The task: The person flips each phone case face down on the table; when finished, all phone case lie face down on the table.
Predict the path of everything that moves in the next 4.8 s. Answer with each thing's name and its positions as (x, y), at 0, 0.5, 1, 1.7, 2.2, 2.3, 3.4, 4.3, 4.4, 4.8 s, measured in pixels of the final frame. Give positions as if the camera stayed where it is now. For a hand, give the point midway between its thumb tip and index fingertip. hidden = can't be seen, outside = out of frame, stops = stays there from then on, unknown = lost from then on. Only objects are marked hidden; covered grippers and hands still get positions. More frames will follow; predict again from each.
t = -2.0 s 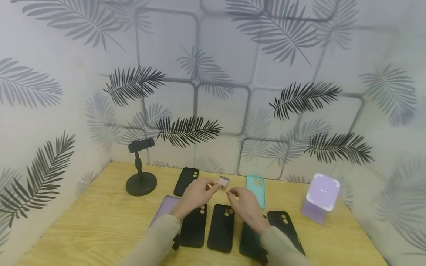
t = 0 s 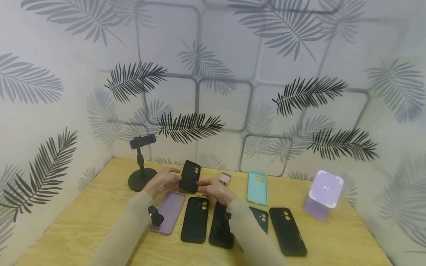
left hand: (185, 171) (193, 170) (196, 174) (190, 176) (188, 175) (189, 175) (176, 182) (167, 191) (166, 190) (172, 183)
right hand: (200, 181) (196, 175) (201, 174) (204, 179) (203, 181) (204, 181) (192, 188) (185, 202) (182, 202) (178, 200)

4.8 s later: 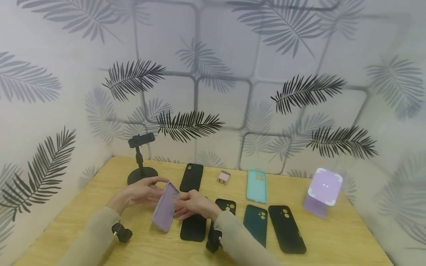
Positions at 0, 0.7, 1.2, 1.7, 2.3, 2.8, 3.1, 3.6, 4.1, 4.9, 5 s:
left hand: (171, 182) (179, 186) (174, 190) (169, 193) (168, 192) (175, 185) (183, 189) (190, 193) (192, 189) (201, 190) (201, 191)
right hand: (178, 198) (175, 195) (179, 199) (181, 202) (182, 200) (190, 194) (199, 195) (210, 202) (205, 201) (200, 195) (202, 194)

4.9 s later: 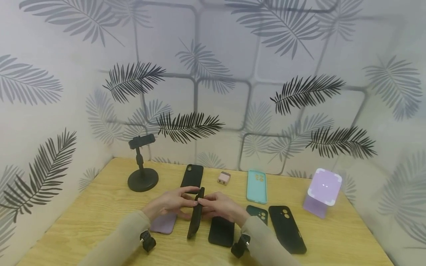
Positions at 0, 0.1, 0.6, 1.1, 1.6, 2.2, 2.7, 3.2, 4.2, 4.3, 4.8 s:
left hand: (201, 190) (201, 191) (199, 195) (197, 193) (196, 189) (212, 196) (220, 200) (220, 192) (224, 198) (224, 198) (228, 197)
right hand: (200, 195) (202, 195) (209, 197) (210, 198) (211, 199) (228, 202) (235, 206) (228, 201) (233, 206) (234, 207) (246, 204)

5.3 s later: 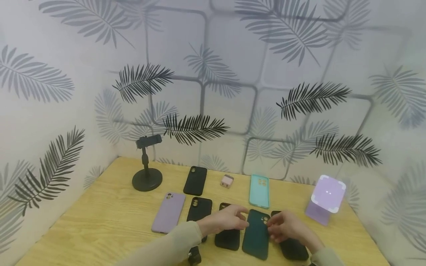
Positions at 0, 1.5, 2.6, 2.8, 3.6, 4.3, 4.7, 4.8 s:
dark green phone case: (256, 234) (260, 225) (261, 230) stops
left hand: (247, 212) (254, 212) (252, 214) (252, 214) (263, 212) (280, 221) (278, 215) (277, 213)
right hand: (263, 221) (258, 210) (265, 219) (266, 220) (284, 216) (293, 224) (291, 223) (288, 222)

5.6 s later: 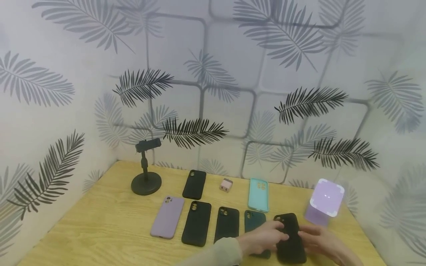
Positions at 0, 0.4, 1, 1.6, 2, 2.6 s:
left hand: (283, 225) (281, 225) (275, 213) (253, 189) (248, 192) (253, 186)
right hand: (291, 223) (294, 228) (288, 214) (267, 197) (263, 195) (258, 190)

